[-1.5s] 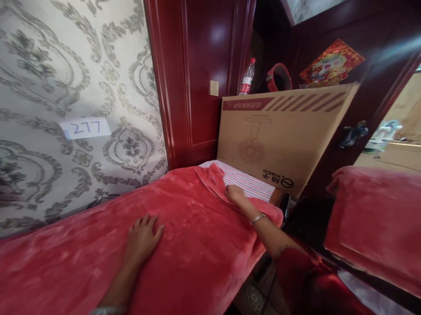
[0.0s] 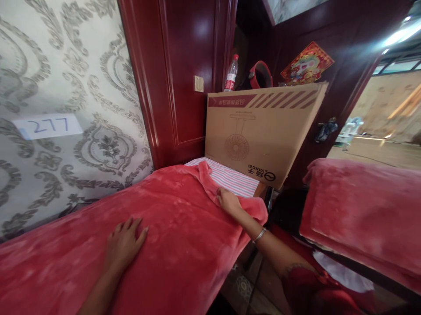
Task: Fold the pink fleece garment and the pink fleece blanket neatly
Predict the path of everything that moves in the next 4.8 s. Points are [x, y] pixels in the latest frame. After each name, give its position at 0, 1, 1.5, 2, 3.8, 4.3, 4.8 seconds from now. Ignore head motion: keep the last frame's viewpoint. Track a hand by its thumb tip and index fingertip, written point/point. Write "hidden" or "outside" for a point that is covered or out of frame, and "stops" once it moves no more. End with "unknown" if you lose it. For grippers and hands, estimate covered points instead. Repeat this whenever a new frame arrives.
pink fleece blanket: [135, 249] [142, 234] [152, 222] [154, 219] [150, 222] [134, 233] [131, 239]
left hand: [143, 227]/[139, 219] [143, 228]/[139, 220] [142, 232]/[138, 221] [143, 231]/[139, 220] [143, 227]/[138, 220] [148, 234]/[146, 220] [150, 234]/[145, 221]
right hand: [218, 198]/[217, 193] [225, 176]/[224, 179] [240, 179]/[241, 175] [247, 181]/[249, 175] [257, 184]/[260, 176] [219, 195]/[222, 187] [219, 196]/[221, 188]

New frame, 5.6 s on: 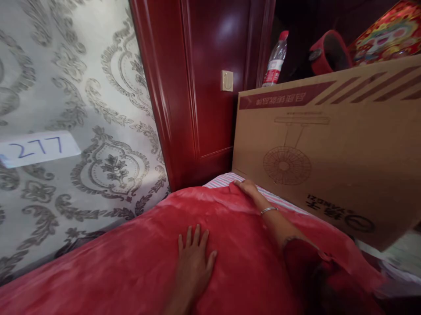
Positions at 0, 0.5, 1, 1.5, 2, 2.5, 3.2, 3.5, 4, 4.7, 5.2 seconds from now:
pink fleece blanket: [164, 265] [149, 275] [149, 280] [159, 268] [163, 262] [165, 261] [164, 264] [165, 260] [169, 252] [173, 247] [172, 248]
left hand: [215, 250]/[212, 233] [172, 225]/[179, 221] [177, 226]/[184, 222] [179, 228]/[185, 224] [180, 228]/[186, 224] [183, 227]/[188, 225] [186, 227]/[189, 226] [187, 227]/[189, 224] [189, 225]/[189, 223] stops
right hand: [234, 181]/[236, 186] [217, 244]/[210, 240] [207, 221]/[196, 223] [238, 170]/[236, 170] [236, 168]/[237, 169] [231, 172]/[233, 169] [215, 184]/[212, 178] [228, 186]/[228, 180] [251, 189]/[252, 188] [264, 192]/[264, 190] [271, 193]/[273, 196]

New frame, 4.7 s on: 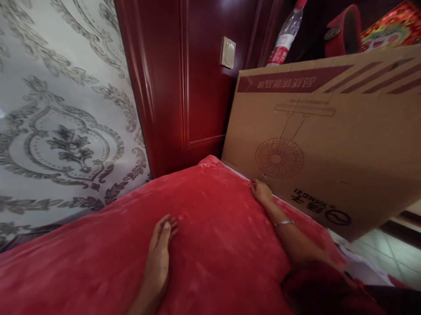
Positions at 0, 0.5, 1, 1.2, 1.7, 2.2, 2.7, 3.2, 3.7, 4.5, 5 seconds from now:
pink fleece blanket: [145, 252] [143, 255] [149, 267] [155, 267] outside hidden hidden hidden hidden hidden hidden
left hand: [169, 220]/[170, 217] [169, 219]/[171, 216] [171, 218]/[172, 214] [173, 218]/[174, 212] [210, 250]/[211, 230] outside unknown
right hand: [251, 184]/[252, 182] [258, 186]/[259, 189] [291, 205]/[294, 207] [298, 208]/[300, 209] [310, 215]/[305, 207] [271, 241]/[269, 225] [273, 249]/[269, 231] [272, 250]/[270, 233] [204, 308]/[200, 268] outside outside

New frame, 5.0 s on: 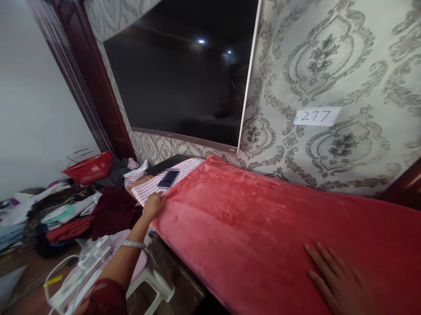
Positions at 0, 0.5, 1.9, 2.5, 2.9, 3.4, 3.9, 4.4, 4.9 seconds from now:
pink fleece blanket: [289, 241] [285, 238] [291, 251] [289, 252] [287, 248] [291, 248] [283, 241] [281, 241] [283, 244]
left hand: [165, 198]/[165, 197] [157, 201]/[148, 207] [213, 189]/[211, 184] [238, 190]/[239, 190] [229, 188]/[228, 189] [226, 187]/[224, 190] [224, 182]/[223, 185] [224, 183]/[223, 186] [223, 186]/[223, 188]
right hand: [311, 272]/[305, 247] [313, 274]/[305, 248] [307, 264]/[301, 243] [312, 245]/[304, 235] [290, 221]/[287, 220] [292, 220]/[289, 224] [297, 216]/[294, 221] [297, 218]/[294, 222] [295, 219]/[294, 224]

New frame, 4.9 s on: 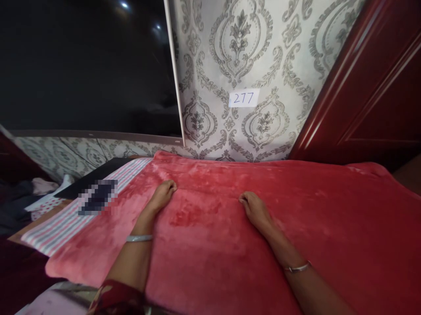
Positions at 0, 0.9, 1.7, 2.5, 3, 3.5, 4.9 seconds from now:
left hand: [173, 188]/[174, 191] [182, 188]/[179, 192] [183, 188]/[182, 194] [188, 190]/[185, 198] [179, 186]/[177, 194] [157, 186]/[155, 194] [231, 200]/[227, 205]
right hand: [242, 199]/[242, 204] [235, 202]/[234, 197] [238, 198]/[236, 203] [230, 209]/[234, 210] [230, 207]/[236, 212] [230, 208]/[234, 211] [229, 201]/[233, 203]

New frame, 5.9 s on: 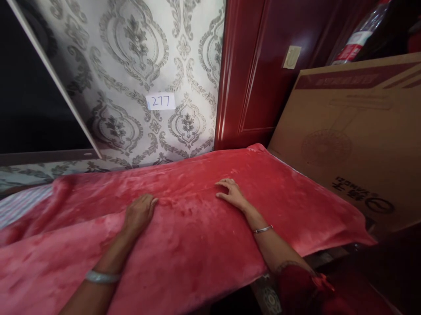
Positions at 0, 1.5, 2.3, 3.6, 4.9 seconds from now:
pink fleece blanket: [178, 219] [180, 217] [200, 199] [192, 202] [194, 200]
left hand: [155, 200]/[153, 207] [154, 203]/[155, 206] [201, 197]/[197, 202] stops
right hand: [215, 195]/[214, 186] [210, 190]/[212, 195] [217, 183]/[218, 186] [261, 184]/[256, 177] [261, 176]/[256, 178]

